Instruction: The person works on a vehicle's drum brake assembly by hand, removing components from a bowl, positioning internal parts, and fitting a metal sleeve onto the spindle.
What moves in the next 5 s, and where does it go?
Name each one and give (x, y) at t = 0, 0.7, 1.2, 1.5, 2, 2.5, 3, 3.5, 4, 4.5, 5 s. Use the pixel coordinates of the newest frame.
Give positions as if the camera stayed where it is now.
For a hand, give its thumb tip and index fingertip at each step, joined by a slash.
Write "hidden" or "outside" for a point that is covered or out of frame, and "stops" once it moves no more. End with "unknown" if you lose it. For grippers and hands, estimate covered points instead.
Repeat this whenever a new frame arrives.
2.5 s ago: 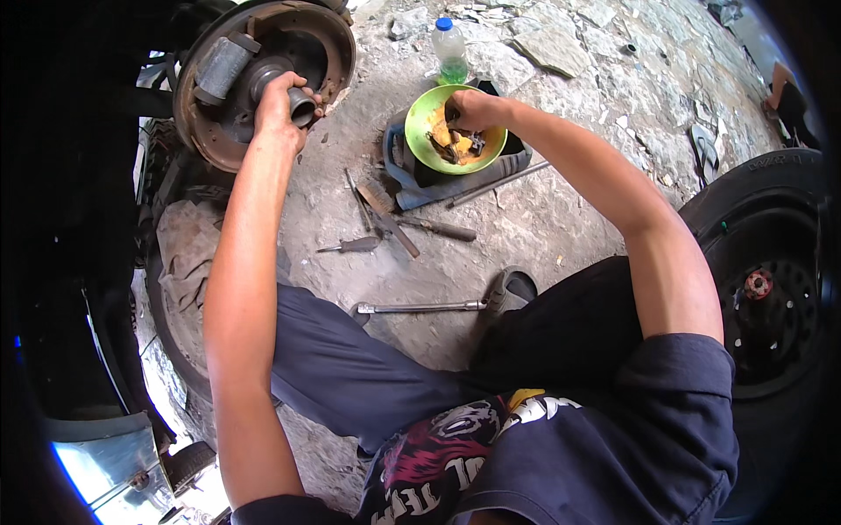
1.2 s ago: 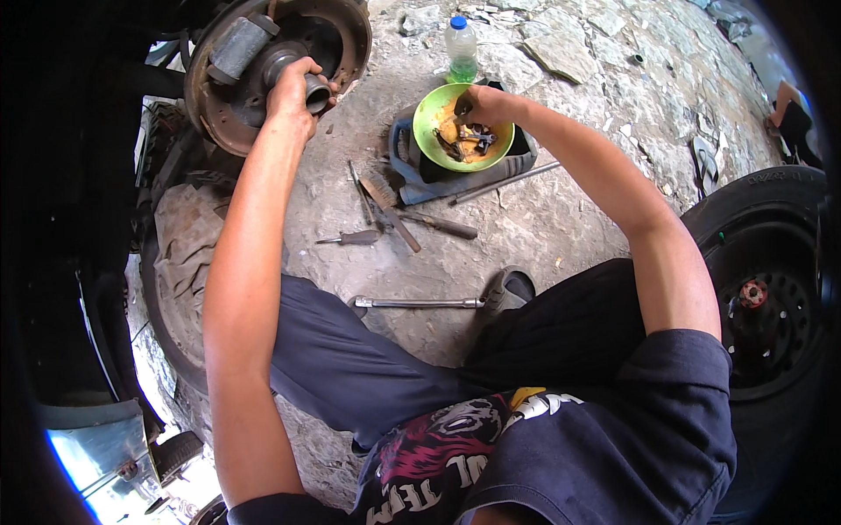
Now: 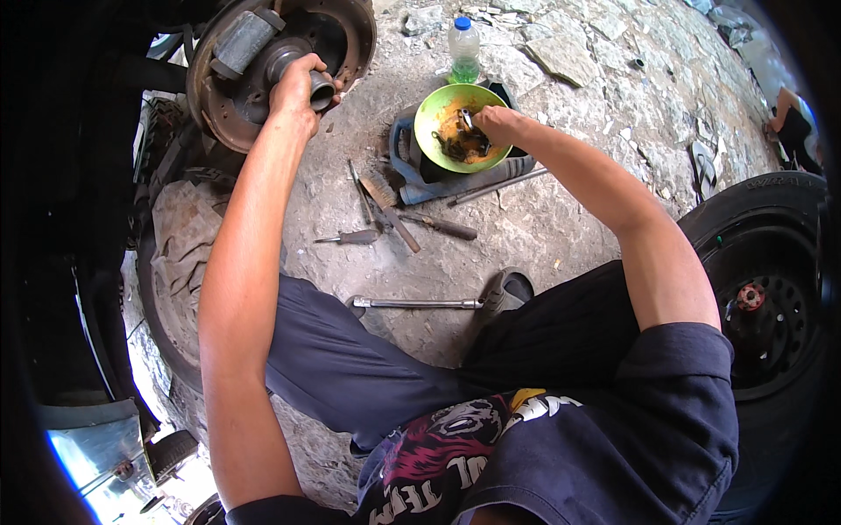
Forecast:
small dark metal bolt: hidden hidden hidden hidden hidden (458, 115) (396, 42) (311, 44) (290, 42) stops
left hand: (323, 61)/(324, 67) (326, 59)/(326, 67) (324, 62)/(324, 70) (324, 62)/(325, 68) (318, 65)/(319, 73) (326, 61)/(328, 70) (324, 60)/(326, 69) (299, 50)/(313, 55) (262, 61)/(294, 60) (252, 57)/(305, 49) (254, 60)/(298, 55)
right hand: (486, 129)/(483, 124) (486, 124)/(482, 119) (456, 107)/(459, 107) (452, 105)/(457, 105) (465, 121)/(468, 111) (465, 129)/(463, 127) (414, 37)/(414, 37) (306, 43)/(311, 45) (285, 37)/(294, 37) (276, 43)/(293, 31) (297, 42)/(310, 38)

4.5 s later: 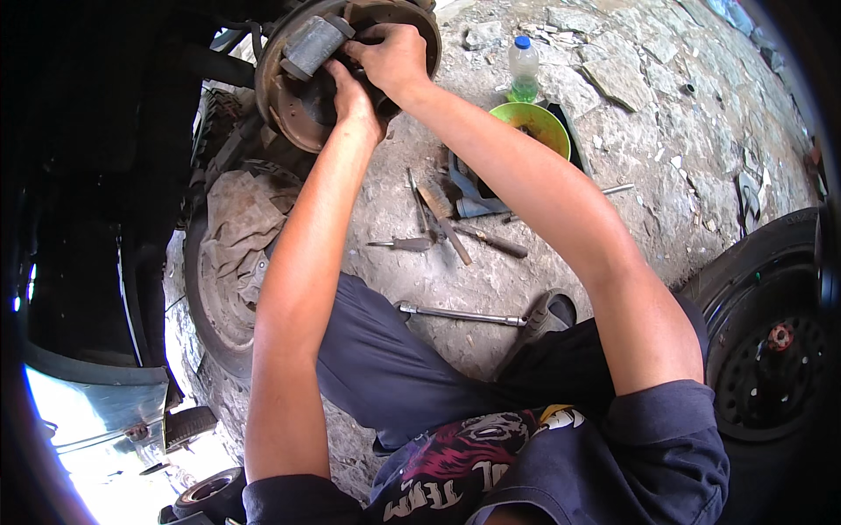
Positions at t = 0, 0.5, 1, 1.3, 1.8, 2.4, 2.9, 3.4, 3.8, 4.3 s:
right hand: (345, 48)/(360, 38) (365, 49)/(377, 47) (359, 50)/(375, 47) (355, 54)/(370, 46) (355, 64)/(368, 49) (353, 63)/(360, 41) (354, 66)/(364, 43) (359, 61)/(369, 45) (357, 57)/(367, 43) (346, 55)/(356, 39)

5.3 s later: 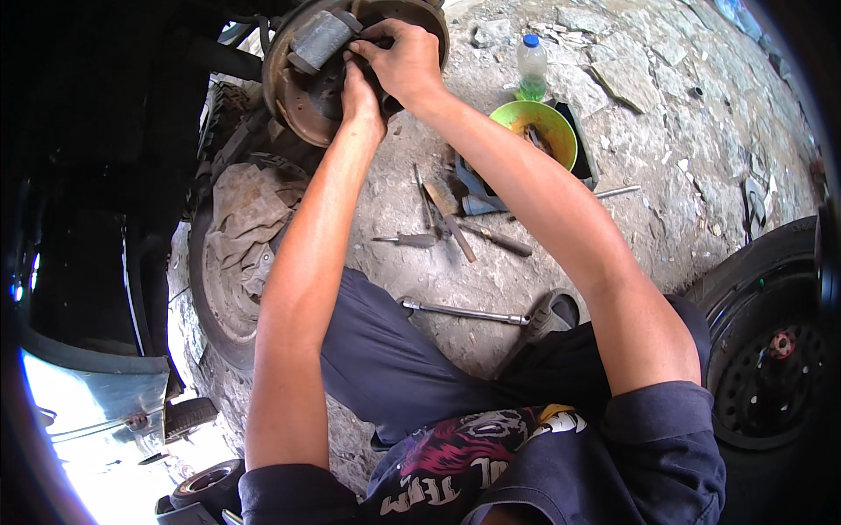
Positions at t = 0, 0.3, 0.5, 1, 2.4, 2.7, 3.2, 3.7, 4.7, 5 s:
right hand: (351, 47)/(365, 37) (355, 44)/(366, 35) (354, 47)/(367, 39) (355, 43)/(368, 36) (355, 42)/(370, 42) (354, 44)/(375, 47) (354, 45)/(369, 43) (349, 42)/(368, 44) (356, 43)/(372, 47) (354, 48)/(369, 53)

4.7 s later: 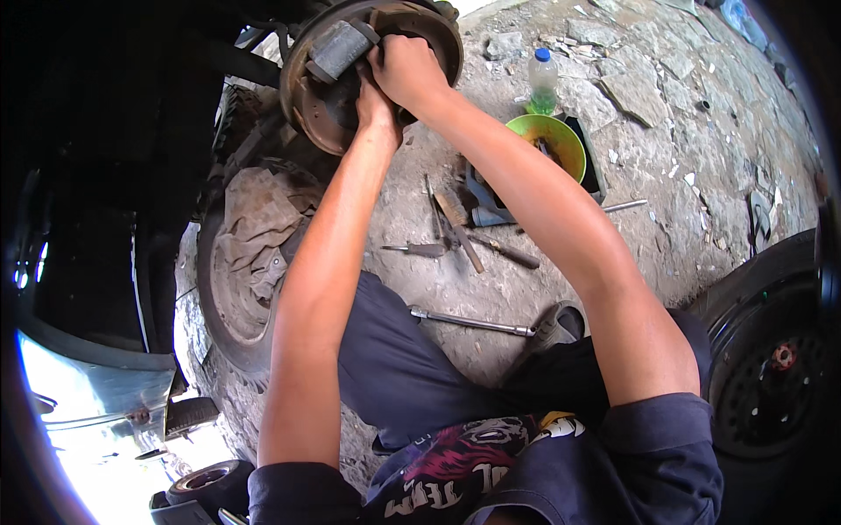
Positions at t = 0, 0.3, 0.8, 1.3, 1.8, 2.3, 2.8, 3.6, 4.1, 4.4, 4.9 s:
small dark metal bolt: hidden hidden hidden hidden (364, 71) (350, 101) hidden hidden hidden hidden hidden
left hand: (356, 58)/(392, 56) (352, 65)/(385, 54) (360, 58)/(397, 52) (371, 80)/(397, 109) (342, 169)/(338, 158) (320, 143)/(279, 111) (303, 127)/(282, 106) (322, 106)/(275, 73) (335, 86)/(285, 47) (332, 82)/(290, 42) (327, 79)/(292, 38)
right hand: (368, 54)/(383, 58) (366, 58)/(380, 64) (365, 60)/(382, 61) (367, 56)/(385, 66) (366, 73)/(388, 72) (350, 110)/(353, 96) (345, 114)/(360, 82) (340, 124)/(342, 86) (335, 130)/(355, 82) (335, 131)/(339, 82) (342, 128)/(336, 78)

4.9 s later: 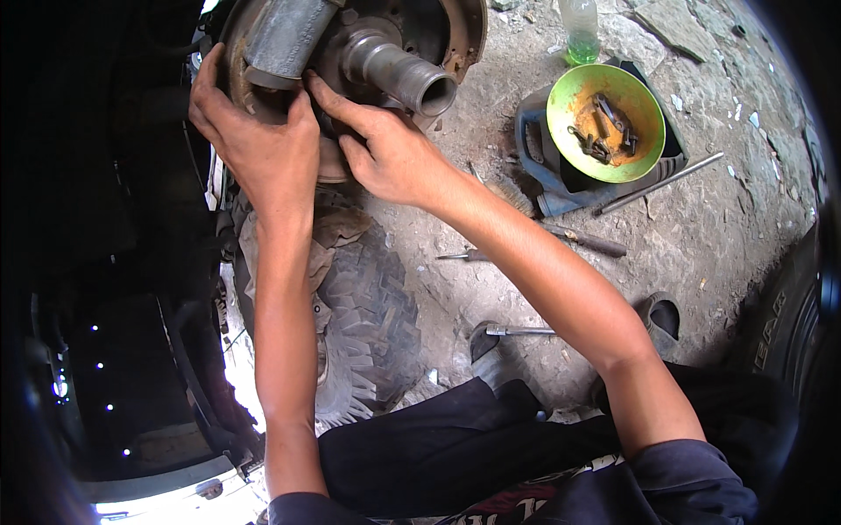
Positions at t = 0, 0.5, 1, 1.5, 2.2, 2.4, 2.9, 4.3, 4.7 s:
left hand: (300, 81)/(221, 47) (300, 81)/(220, 46) (302, 79)/(220, 45) (304, 81)/(221, 45) (302, 86)/(236, 41) stops
right hand: (348, 140)/(315, 76) (350, 144)/(324, 74) (423, 147)/(421, 117) outside outside outside outside (386, 50)/(395, 48) (409, 45)/(412, 37)

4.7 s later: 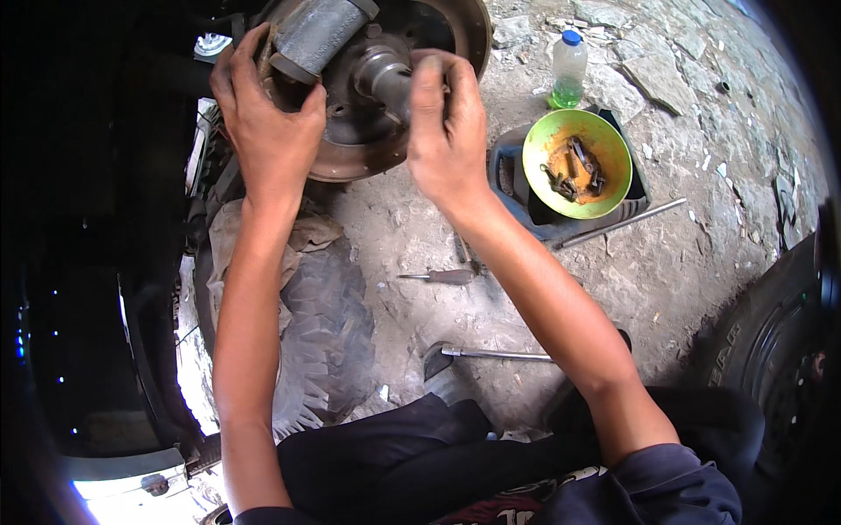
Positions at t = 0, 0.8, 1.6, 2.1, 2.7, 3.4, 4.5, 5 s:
small dark metal bolt: hidden hidden (557, 159) (383, 93) (334, 113) (331, 83) (321, 82) (329, 76)
left hand: (313, 81)/(268, 24) (317, 73)/(267, 24) (316, 72)/(269, 21) (318, 74)/(270, 26) (322, 72)/(274, 22) (303, 79)/(267, 18) (303, 80)/(266, 22) (295, 85)/(275, 21)
right hand: (423, 67)/(423, 60) (578, 170)/(567, 159) (559, 167)/(561, 157) (384, 81)/(393, 103) (356, 118)/(369, 100) (347, 73)/(359, 60) (335, 73)/(355, 59) (344, 67)/(365, 66)

